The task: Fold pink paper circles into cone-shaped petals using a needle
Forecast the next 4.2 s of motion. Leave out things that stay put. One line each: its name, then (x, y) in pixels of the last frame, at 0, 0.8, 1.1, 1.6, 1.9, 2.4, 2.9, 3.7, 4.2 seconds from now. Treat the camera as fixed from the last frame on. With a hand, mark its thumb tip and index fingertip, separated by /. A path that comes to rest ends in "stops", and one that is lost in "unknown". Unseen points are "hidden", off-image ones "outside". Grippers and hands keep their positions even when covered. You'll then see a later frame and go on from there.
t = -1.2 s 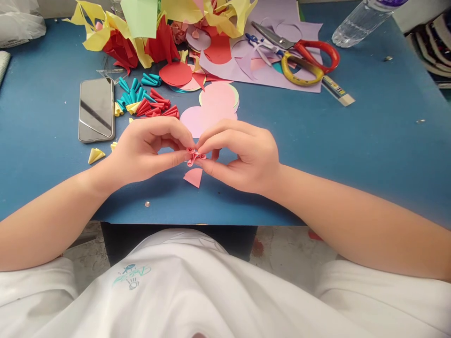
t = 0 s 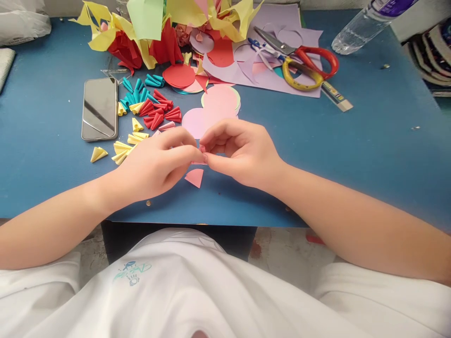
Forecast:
pink rolled paper cone petal: (202, 156) (196, 163) (196, 160) (198, 163) (197, 164) (194, 154) (197, 154) (195, 155) (196, 151)
left hand: (188, 157)/(202, 163) (188, 158)/(194, 166) (188, 155)/(193, 163) (192, 162)/(200, 166) (192, 164)/(201, 169) (191, 160)/(191, 164) (202, 159)/(199, 161) (203, 160)/(196, 162) (206, 151)/(191, 158)
right hand: (187, 168)/(201, 151) (192, 175)/(209, 154) (189, 167)/(197, 157) (190, 177)/(209, 160) (190, 177)/(200, 159) (193, 163)/(196, 161) (195, 160)/(203, 163) (193, 163)/(197, 163) (203, 152)/(192, 158)

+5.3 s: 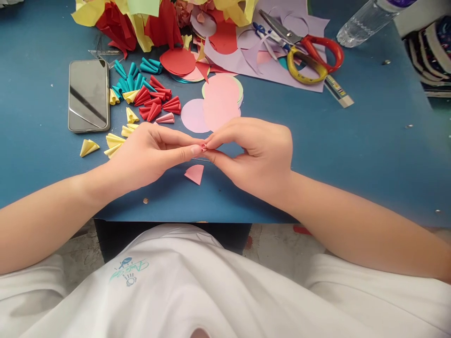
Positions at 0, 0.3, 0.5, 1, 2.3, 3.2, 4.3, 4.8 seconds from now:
pink rolled paper cone petal: (203, 147) (204, 148) (203, 149) (201, 148) (198, 144) (185, 147) (185, 147) hidden
pink quarter-folded paper circle: (195, 174) (195, 174) (195, 174) (195, 174) hidden (172, 115) (172, 121) (187, 143)
long thin metal needle: (199, 159) (199, 159) (199, 159) (199, 159) (199, 159) (182, 156) (220, 143) (209, 141)
left hand: (215, 151)/(207, 151) (208, 152)/(203, 149) (207, 152)/(201, 150) (213, 155)/(189, 148) (196, 158)/(191, 154) (180, 130)/(174, 124) (185, 136)/(186, 122) (200, 149)/(204, 138)
right hand: (202, 145)/(206, 159) (208, 145)/(207, 157) (207, 147)/(205, 159) (194, 154)/(204, 152) (199, 152)/(201, 157) (191, 156)/(191, 159) (206, 150)/(216, 153) (202, 142)/(217, 143)

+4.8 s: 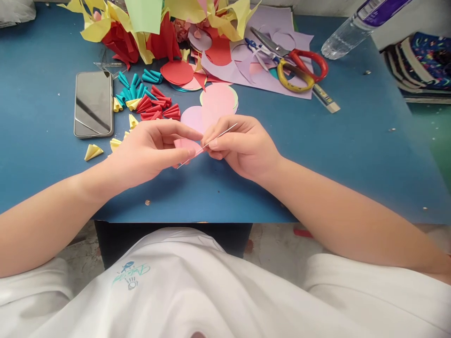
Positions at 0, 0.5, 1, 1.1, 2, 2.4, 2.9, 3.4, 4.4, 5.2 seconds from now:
long thin metal needle: (208, 145) (208, 142) (203, 135) (205, 134) (214, 127) (214, 129) (216, 134) (213, 137) (221, 133) (216, 130)
left hand: (201, 152)/(204, 143) (201, 159)/(190, 139) (198, 155)/(188, 134) (197, 153)/(187, 133) (204, 152)/(192, 138) (203, 151)/(188, 141) (204, 157)/(188, 149) (202, 159)/(190, 148) (203, 158)/(191, 164) (202, 154)/(190, 160)
right hand: (202, 146)/(216, 147) (185, 159)/(196, 154) (187, 150)/(198, 151) (186, 151)/(197, 148) (192, 147)/(205, 136) (189, 150)/(206, 137) (189, 163)/(200, 150) (188, 160)/(196, 154) (193, 153)/(199, 154) (196, 149)/(204, 155)

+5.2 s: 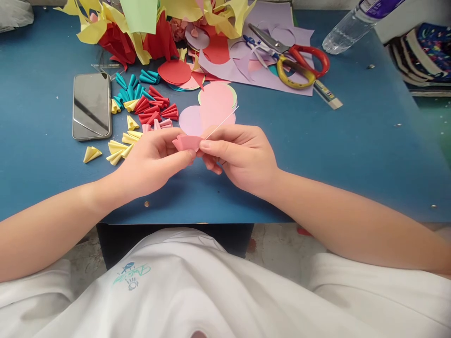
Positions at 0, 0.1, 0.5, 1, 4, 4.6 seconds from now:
right hand: (193, 150)/(202, 156) (190, 143)/(200, 155) (188, 152)/(196, 153) (183, 151)/(199, 153) (191, 150)/(200, 150) (188, 150)/(199, 154)

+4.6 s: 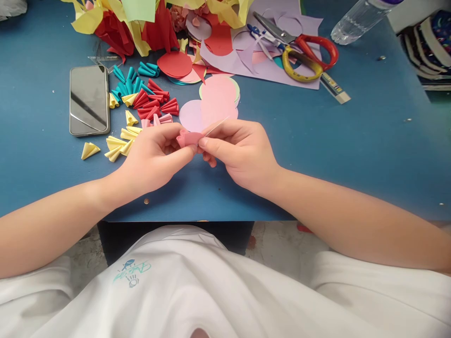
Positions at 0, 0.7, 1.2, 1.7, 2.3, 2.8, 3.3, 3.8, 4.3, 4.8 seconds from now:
long thin metal needle: (213, 128) (212, 127) (210, 128) (214, 127) (213, 127) (210, 126) (207, 128) (195, 147) (211, 121) (209, 126)
left hand: (197, 149)/(188, 159) (197, 147)/(189, 153) (198, 145)/(192, 156) (200, 147)/(192, 154) (193, 147)/(191, 156) (190, 145)/(189, 154) (196, 145)/(190, 156) (202, 150)/(198, 152) (206, 148)/(195, 154) (199, 148)/(192, 157)
right hand: (187, 146)/(199, 150) (188, 142)/(203, 148) (188, 146)/(202, 149) (196, 146)/(203, 148) (195, 147)/(202, 148) (192, 145)/(198, 146) (198, 138)/(205, 149) (190, 141)/(202, 147) (190, 139)/(204, 148) (197, 143)/(199, 147)

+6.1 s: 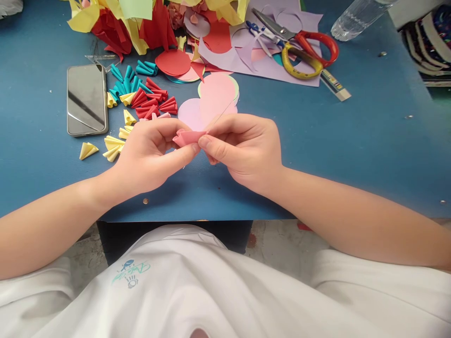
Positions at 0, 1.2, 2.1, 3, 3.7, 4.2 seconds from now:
left hand: (204, 150)/(193, 159) (200, 151)/(193, 159) (203, 154)/(190, 162) (197, 151)/(184, 161) (198, 157)/(192, 161) (195, 154)/(185, 162)
right hand: (197, 141)/(202, 147) (190, 148)/(205, 145) (184, 158)/(199, 150) (191, 157)/(197, 148) (185, 160)/(202, 152) (195, 153)/(196, 152)

